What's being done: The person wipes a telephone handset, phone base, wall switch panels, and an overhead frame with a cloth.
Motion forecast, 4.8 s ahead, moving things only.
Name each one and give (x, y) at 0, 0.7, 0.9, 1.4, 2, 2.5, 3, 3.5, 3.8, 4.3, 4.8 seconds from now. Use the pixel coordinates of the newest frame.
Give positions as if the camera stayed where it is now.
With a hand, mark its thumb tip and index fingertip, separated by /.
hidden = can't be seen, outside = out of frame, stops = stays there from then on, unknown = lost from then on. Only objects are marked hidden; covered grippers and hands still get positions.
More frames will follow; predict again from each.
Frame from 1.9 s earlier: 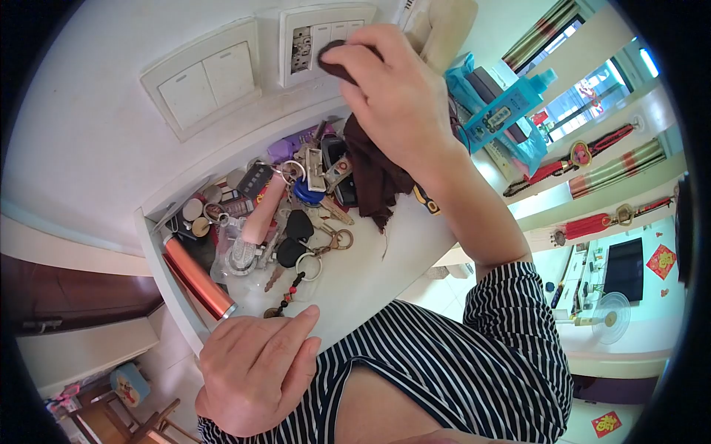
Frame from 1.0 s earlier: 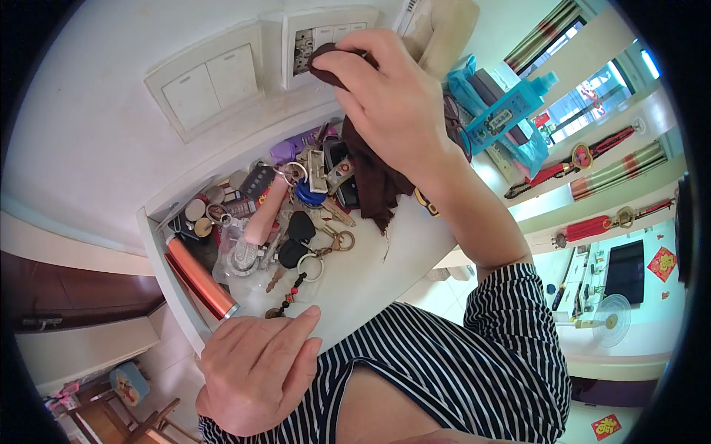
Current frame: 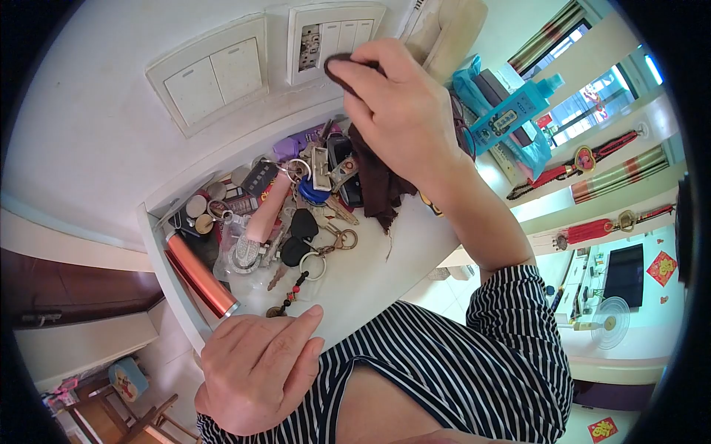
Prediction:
dark brown cloth: (374, 174) (375, 167) (376, 184) (377, 171) (378, 166) (379, 165) (380, 174) (381, 164) (382, 166) (383, 165) (385, 161)
right hand: (356, 87)/(341, 68) (351, 76)/(336, 50) (350, 101)/(334, 76) (366, 90)/(349, 65) (359, 87)/(352, 64) (369, 83)/(357, 60) (361, 95)/(351, 71) (367, 81)/(360, 60) (373, 84)/(364, 63) (378, 82)/(370, 61) (380, 77)/(372, 52)

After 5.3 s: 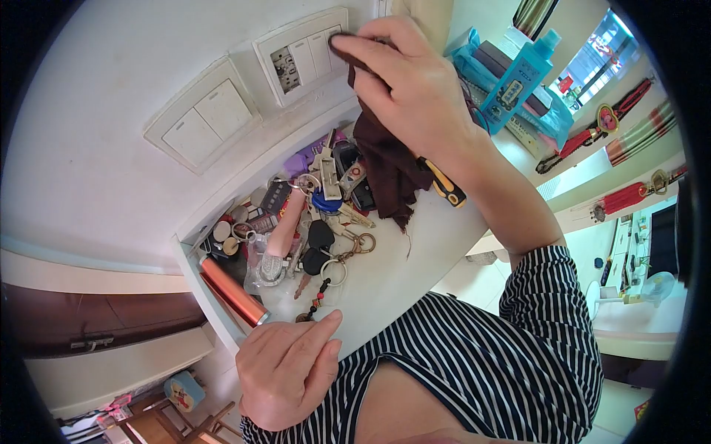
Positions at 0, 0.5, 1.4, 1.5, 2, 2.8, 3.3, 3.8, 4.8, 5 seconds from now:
dark brown cloth: (382, 155) (382, 153) (383, 155) (381, 149) (374, 142) (377, 151) (379, 159) (391, 201) (378, 213) (376, 220)
right hand: (361, 71)/(341, 50) (365, 65)/(345, 40) (366, 71)/(340, 43) (362, 65)/(341, 37) (347, 64)/(333, 42) (360, 65)/(346, 39) (376, 85)/(369, 71) (344, 121)/(336, 100) (279, 121)/(266, 91) (274, 139)/(247, 110)

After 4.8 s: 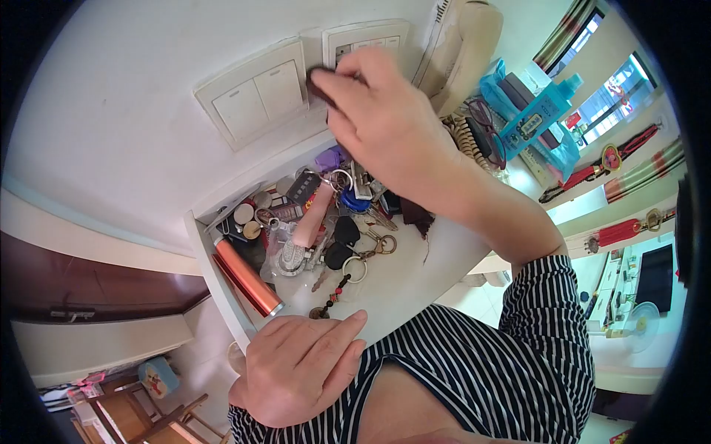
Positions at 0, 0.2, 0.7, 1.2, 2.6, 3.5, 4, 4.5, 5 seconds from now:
dark brown cloth: (416, 214) (413, 220) (316, 101) (321, 85) (364, 221) (321, 153) (326, 148) (315, 158) (265, 161)
left hand: (350, 341)/(359, 318) (352, 343)/(358, 319) (353, 345)/(359, 320) (354, 347)/(361, 322) (354, 350)/(353, 326) (353, 352)/(351, 328) stops
right hand: (335, 113)/(329, 81) (325, 129)/(306, 94) (313, 130)/(283, 93) (317, 110)/(289, 79) (260, 135)/(210, 122) (309, 115)/(284, 97) (322, 113)/(289, 97) (307, 125)/(270, 113) (288, 168)/(254, 150)

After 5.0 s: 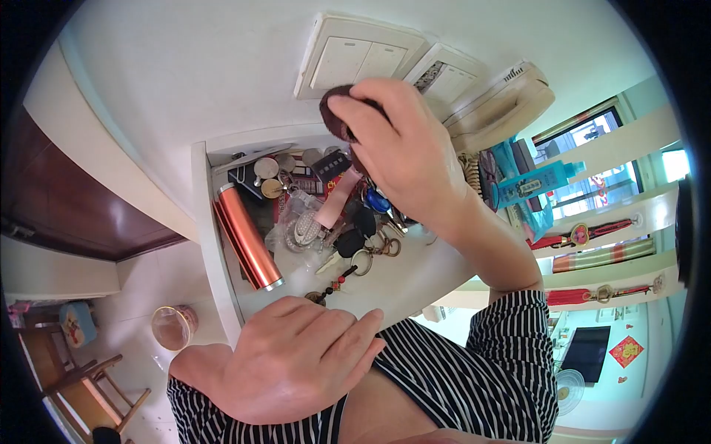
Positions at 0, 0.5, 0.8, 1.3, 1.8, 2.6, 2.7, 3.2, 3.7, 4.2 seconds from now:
dark brown cloth: (340, 124) (311, 98) (298, 128) (290, 115) (316, 149) (312, 170) (314, 168) (327, 164) (368, 159) (291, 113)
left hand: (363, 344)/(374, 318) (363, 348)/(372, 321) (364, 351)/(375, 324) (359, 361)/(373, 330) (366, 368)/(374, 339) (368, 369)/(374, 342) (367, 366)/(373, 341) (361, 360)/(381, 335) (370, 349)/(385, 322) (369, 354)/(385, 327)
right hand: (355, 141)/(339, 108) (337, 118)/(317, 83) (317, 148)/(305, 125) (315, 131)/(292, 100) (314, 96)/(298, 62) (318, 124)/(290, 93) (325, 134)/(294, 98) (337, 128)/(320, 101) (387, 120)/(388, 114) (311, 131)/(313, 124)

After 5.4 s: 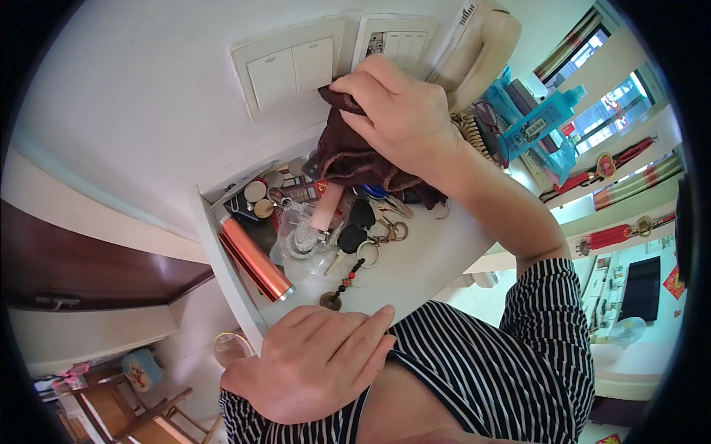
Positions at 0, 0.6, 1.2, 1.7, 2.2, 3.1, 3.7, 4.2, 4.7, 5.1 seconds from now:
dark brown cloth: (351, 153) (368, 129) (363, 128) (368, 118) (370, 111) (404, 133) (382, 114) (361, 113) (354, 114) (347, 125)
right hand: (349, 112)/(341, 89) (355, 67)/(354, 39) (359, 72)/(367, 58) (338, 37)/(343, 23) (359, 30)/(361, 22) (406, 84)/(424, 78) (394, 75)/(389, 42) (376, 87)/(355, 59) (368, 91)/(348, 65) (373, 113)/(351, 88)

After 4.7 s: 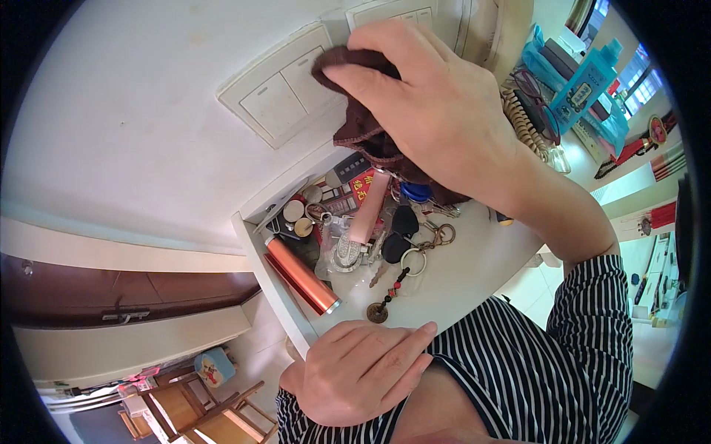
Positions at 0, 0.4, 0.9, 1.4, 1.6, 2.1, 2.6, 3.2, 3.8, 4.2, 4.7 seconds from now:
dark brown cloth: (364, 124) (365, 133) (361, 131) (360, 131) (359, 132) (340, 126) (369, 132) (361, 134) stops
right hand: (375, 95)/(342, 72) (392, 114)/(360, 92) (378, 101)/(351, 71) (372, 97)/(357, 71) (375, 102)/(360, 78) (362, 101)/(308, 73) (389, 100)/(337, 69) (366, 111)/(327, 90) (373, 129)/(337, 113) (373, 109)/(340, 95) (385, 117)/(345, 101)

